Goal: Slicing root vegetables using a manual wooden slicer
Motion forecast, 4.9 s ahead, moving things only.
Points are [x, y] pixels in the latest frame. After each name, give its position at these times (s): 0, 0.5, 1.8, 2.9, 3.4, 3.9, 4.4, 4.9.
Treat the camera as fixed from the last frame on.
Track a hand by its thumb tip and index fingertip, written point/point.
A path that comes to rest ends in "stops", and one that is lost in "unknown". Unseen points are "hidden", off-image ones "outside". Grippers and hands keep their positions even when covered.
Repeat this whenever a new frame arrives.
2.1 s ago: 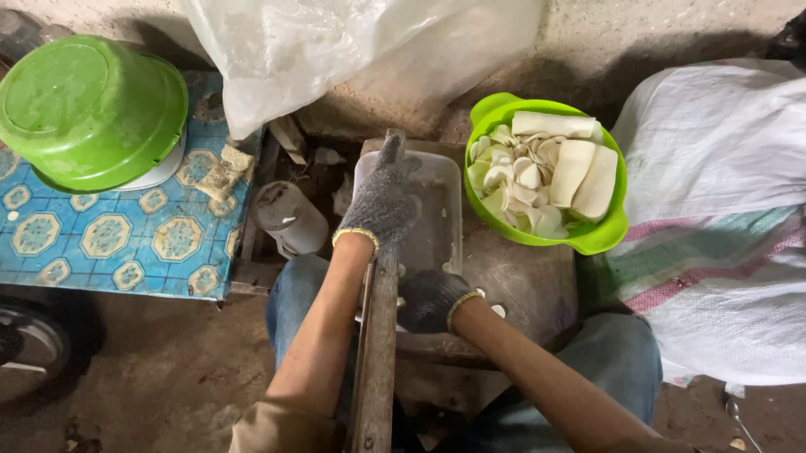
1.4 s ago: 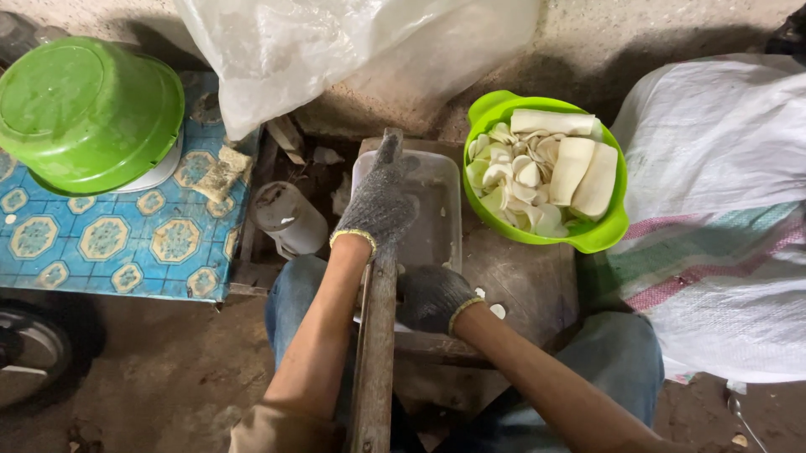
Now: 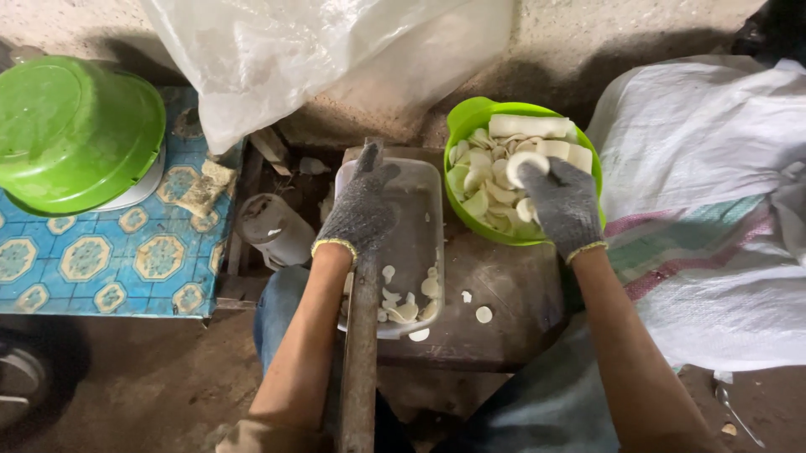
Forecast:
wooden slicer board with blade: [363, 315] [359, 312] [355, 300] [362, 306] stops
handful of cassava slices: [526, 169] [555, 172] hidden hidden hidden hidden hidden hidden
left hand: [388, 205]/[391, 176] [382, 201]/[391, 166] [386, 200]/[393, 164] [383, 201]/[385, 159] [385, 210]/[390, 173] [385, 203]/[388, 173] [380, 202]/[386, 163] [390, 209]/[395, 171]
right hand: [524, 169]/[530, 170] [550, 175]/[555, 171] [507, 198]/[508, 159] [383, 312]/[385, 289] [386, 319]/[393, 302] [374, 321]/[384, 296] [380, 316]/[384, 295] [382, 304]/[382, 288]

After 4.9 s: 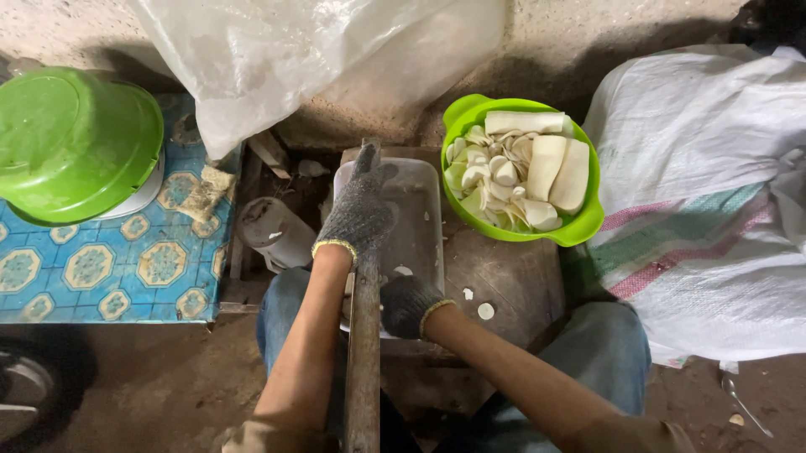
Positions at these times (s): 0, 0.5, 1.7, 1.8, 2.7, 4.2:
left hand: [393, 211]/[397, 172] [388, 203]/[394, 170] [382, 206]/[382, 155] [384, 205]/[387, 162] [381, 207]/[389, 171] [379, 204]/[375, 149]
right hand: [386, 306]/[386, 289] [455, 199]/[460, 214] [367, 266]/[381, 264] [369, 265]/[382, 262] [368, 271]/[380, 271] [371, 296]/[383, 290]

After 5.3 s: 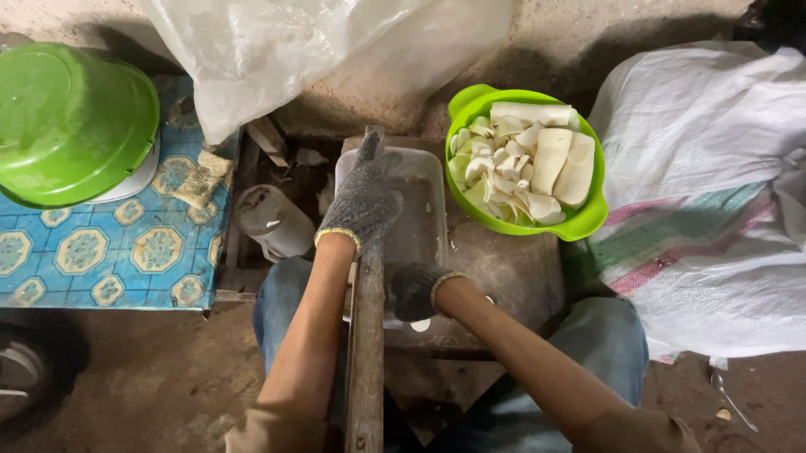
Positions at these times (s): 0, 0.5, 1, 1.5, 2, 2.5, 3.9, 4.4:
wooden slicer board with blade: [368, 303] [370, 302] [367, 301] [371, 301] [368, 299] [375, 301] [389, 311] [410, 314]
left hand: [390, 196]/[391, 155] [389, 191]/[389, 144] [388, 192]/[388, 141] [391, 190]/[395, 141] [390, 192]/[392, 140] [400, 196]/[405, 161] [400, 172]/[389, 157] [416, 173]/[397, 154]
right hand: [402, 301]/[411, 292] [400, 309]/[410, 297] [389, 306]/[396, 296] [391, 310]/[388, 290] [389, 270]/[386, 269] [513, 130]/[513, 134] [385, 204]/[393, 181] [394, 198]/[409, 193]

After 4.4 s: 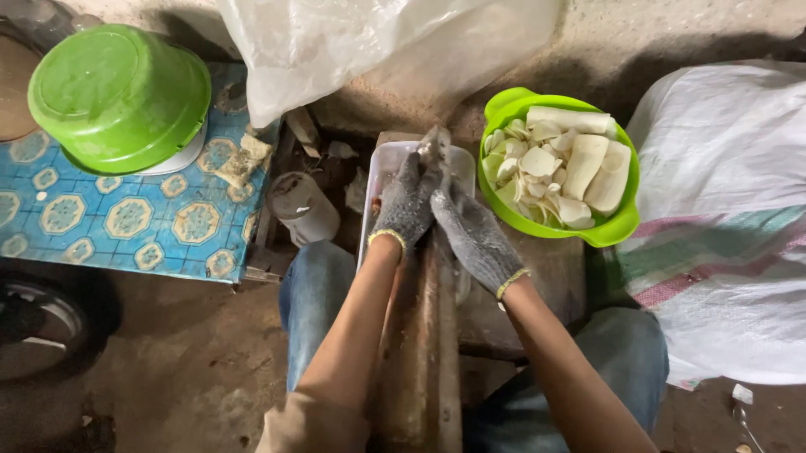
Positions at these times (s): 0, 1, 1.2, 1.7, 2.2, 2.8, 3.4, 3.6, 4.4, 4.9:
wooden slicer board with blade: [426, 306] [454, 308] [462, 310] [463, 303] [456, 301] [420, 300] [414, 302] [411, 305] [405, 311] [408, 314]
peeled cassava chunk: hidden [387, 193] [388, 196] [387, 193] [385, 197] [363, 191] [382, 198] [387, 198] [388, 200] [428, 221]
left hand: [441, 171]/[424, 153] [391, 220]/[388, 211] [402, 229]/[406, 223] [407, 227]/[409, 224] [394, 197]/[383, 189] [378, 193]/[357, 171] [387, 211]/[372, 179] [391, 209]/[378, 176] [396, 209]/[383, 188] [444, 202]/[430, 191]
right hand: [422, 189]/[434, 188] [461, 225]/[475, 200] [468, 220]/[483, 194] [479, 225]/[493, 199] [474, 219]/[487, 196] [447, 217]/[468, 193] [442, 232]/[458, 210] [431, 236]/[449, 224] [427, 256]/[445, 227] [429, 253]/[440, 228]

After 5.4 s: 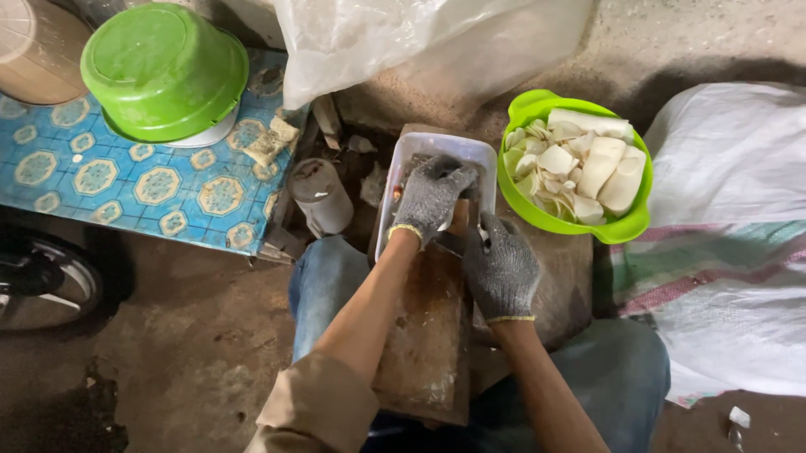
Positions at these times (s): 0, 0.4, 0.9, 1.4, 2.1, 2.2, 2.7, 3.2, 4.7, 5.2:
peeled cassava chunk: [445, 219] [446, 214] [452, 211] [457, 215] [451, 248] [450, 254] [444, 286] hidden hidden hidden
left hand: [476, 174]/[470, 171] [474, 184]/[483, 167] [469, 180]/[474, 183] [466, 174]/[469, 193] [465, 208]/[468, 223] [468, 215]/[471, 227] [473, 245]/[483, 227] [466, 224]/[482, 227] [467, 164]/[479, 170] [465, 152]/[476, 157]
right hand: [473, 234]/[477, 222] [452, 250]/[470, 227] [455, 247]/[475, 222] [454, 242]/[468, 216] [458, 236]/[462, 217] [458, 238]/[460, 218] [457, 240]/[460, 217] [453, 239]/[460, 216] [462, 238]/[471, 216] [467, 242]/[475, 222]

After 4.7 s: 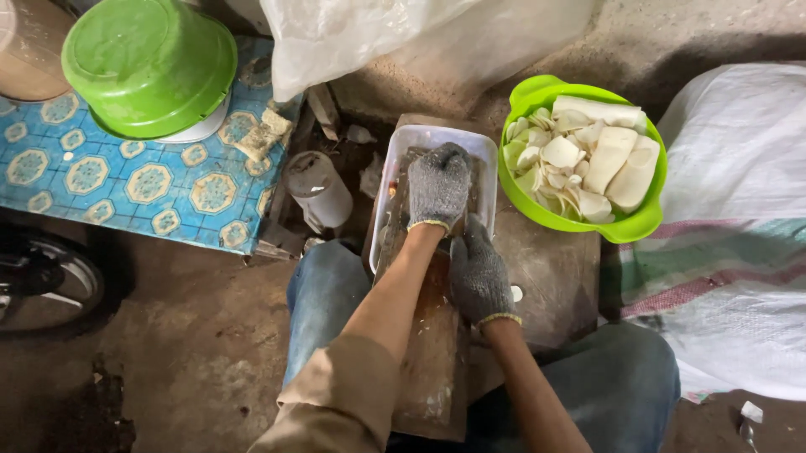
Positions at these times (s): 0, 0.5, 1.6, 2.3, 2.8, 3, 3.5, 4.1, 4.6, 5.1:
left hand: [456, 160]/[470, 165] [456, 145]/[468, 150] [476, 129]/[481, 131] [466, 158]/[472, 164] [465, 193]/[470, 196] [465, 202]/[470, 204] [468, 239]/[475, 243] [460, 248]/[473, 248] [465, 223]/[477, 222] [469, 200]/[480, 201]
right hand: [452, 240]/[462, 215] [458, 243]/[467, 221] [463, 235]/[470, 219] [462, 237]/[470, 220] [461, 242]/[463, 222] [458, 245]/[461, 223] [448, 252]/[458, 248] [456, 244]/[465, 246] [442, 249]/[453, 243] [458, 244]/[459, 225]

